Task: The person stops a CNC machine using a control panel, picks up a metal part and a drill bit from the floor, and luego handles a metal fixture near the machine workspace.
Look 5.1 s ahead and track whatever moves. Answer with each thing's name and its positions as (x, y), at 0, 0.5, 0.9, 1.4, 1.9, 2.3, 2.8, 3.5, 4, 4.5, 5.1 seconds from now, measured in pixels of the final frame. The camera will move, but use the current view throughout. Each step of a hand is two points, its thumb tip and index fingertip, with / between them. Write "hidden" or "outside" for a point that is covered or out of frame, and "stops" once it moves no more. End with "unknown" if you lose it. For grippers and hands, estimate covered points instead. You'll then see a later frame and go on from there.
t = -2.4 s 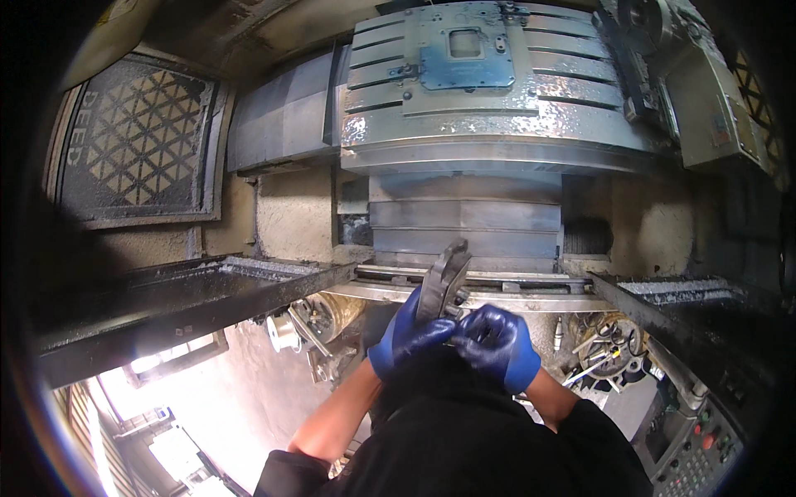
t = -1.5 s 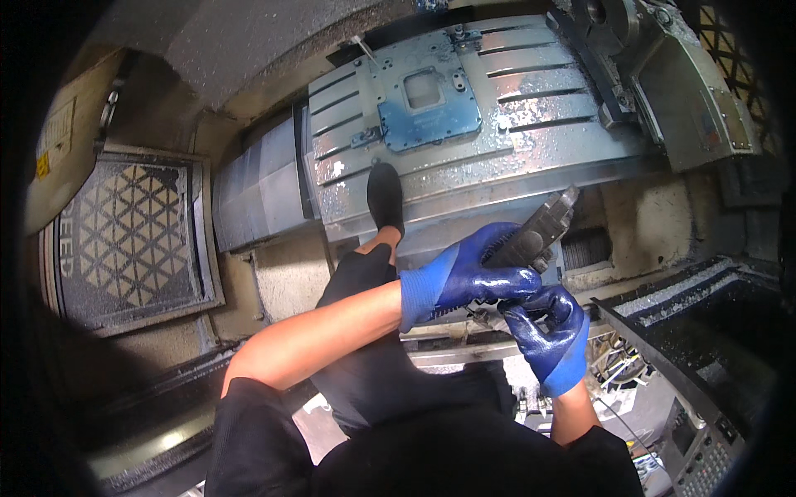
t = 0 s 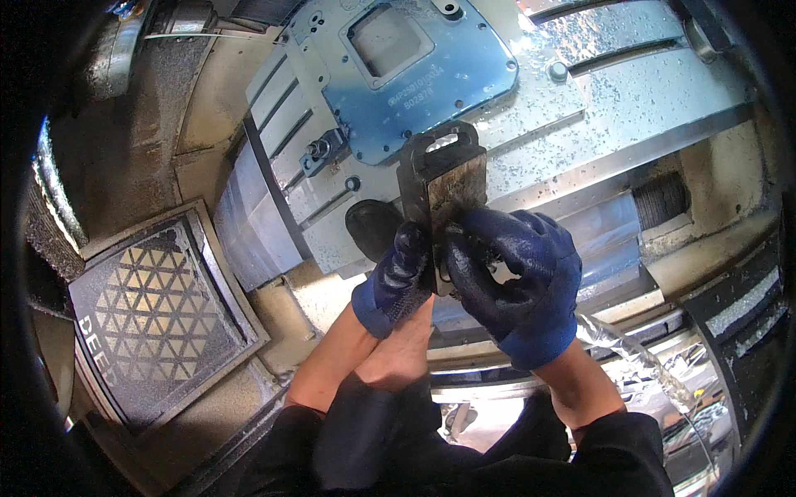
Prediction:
left hand: (399, 225)/(458, 181) (411, 228)/(465, 195) (421, 236)/(473, 192) (417, 239)/(472, 195) (427, 233)/(476, 195) (418, 242)/(468, 193) (422, 239)/(467, 187) (419, 235)/(467, 190) (408, 230)/(462, 188) (402, 234)/(452, 174) (403, 232)/(460, 186)
right hand: (464, 253)/(471, 222) (466, 282)/(464, 254) (459, 320)/(459, 303) (471, 301)/(469, 297) (467, 291)/(475, 256) (480, 275)/(488, 251) (484, 269)/(494, 233) (478, 266)/(488, 233) (469, 275)/(471, 243) (465, 251)/(463, 219) (467, 289)/(501, 223)

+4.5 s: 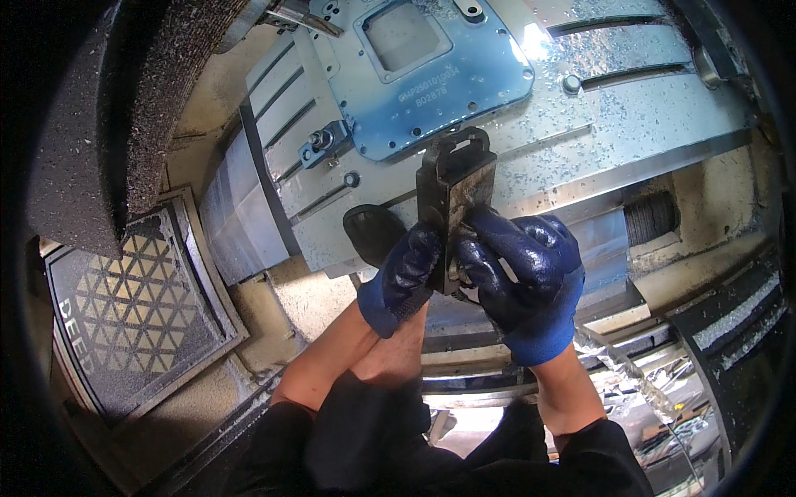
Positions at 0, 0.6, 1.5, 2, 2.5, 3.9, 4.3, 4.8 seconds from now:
black handwheel pendant with silver dial: (456, 210) (452, 205) (454, 206) (452, 207) (449, 208) (437, 199) stops
left hand: (416, 227)/(463, 174) (416, 226)/(469, 188) (425, 229)/(471, 194) (422, 233)/(468, 192) (420, 223)/(447, 172) (415, 223)/(452, 189) stops
right hand: (476, 249)/(480, 217) (474, 289)/(512, 225) (479, 276)/(501, 217) (484, 274)/(510, 222) (472, 245)/(481, 211) (465, 258)/(479, 206) (463, 260)/(481, 205) (464, 264)/(494, 200)

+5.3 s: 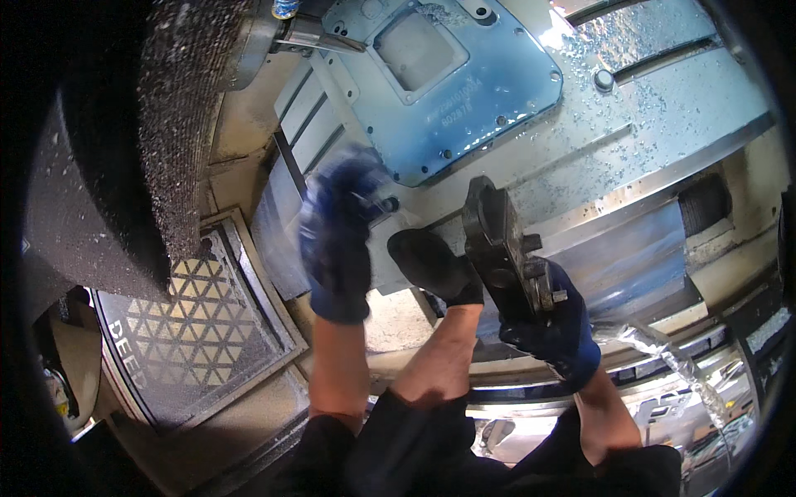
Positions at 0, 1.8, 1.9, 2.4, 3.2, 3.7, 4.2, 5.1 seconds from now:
black handwheel pendant with silver dial: (510, 258) (469, 303) (470, 299) (467, 302) (472, 300) (474, 293) stops
left hand: (324, 188)/(346, 154) (273, 39)/(280, 21) (272, 40)/(279, 22) (277, 41)/(280, 20) (292, 46)/(289, 20) (273, 40)/(279, 19) stops
right hand: (499, 330)/(521, 262) (488, 332)/(497, 286) (489, 331)/(500, 281) (486, 331)/(495, 282) (490, 329)/(500, 279) (492, 324)/(502, 277) (492, 323)/(505, 273) (496, 322)/(507, 272)

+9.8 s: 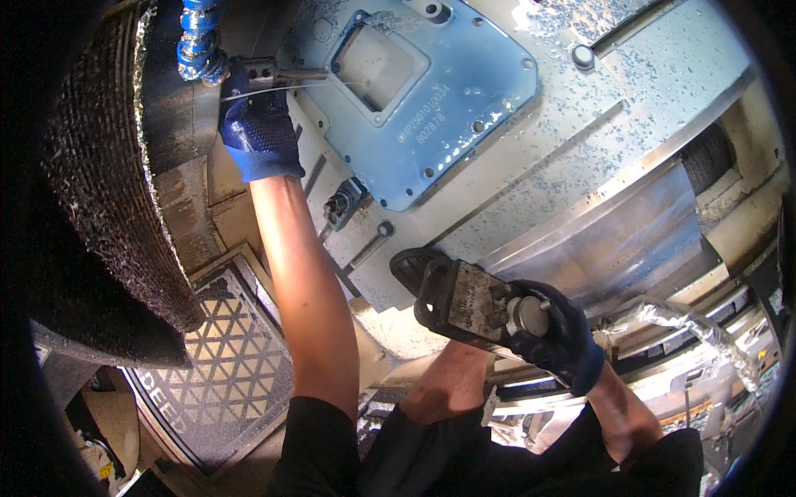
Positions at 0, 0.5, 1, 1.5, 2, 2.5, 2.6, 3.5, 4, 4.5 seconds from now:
black handwheel pendant with silver dial: (490, 309) (491, 308) (490, 312) (490, 313) (489, 313) (487, 316) (487, 316) (492, 318) (577, 415) hidden
left hand: (234, 80)/(234, 65) (234, 98)/(236, 74) (235, 88)/(238, 70) (239, 88)/(238, 67) (236, 84)/(236, 69) (239, 80)/(234, 68) (240, 78)/(233, 67) (244, 70)/(236, 66) (388, 154)/(375, 107) unknown
right hand: (509, 343)/(520, 286) (510, 340)/(522, 286) (509, 344)/(519, 290) (509, 345)/(520, 292) (508, 348)/(521, 292) (508, 348)/(519, 292) (507, 349)/(519, 293) (511, 352)/(523, 296) (586, 462)/(591, 391) unknown

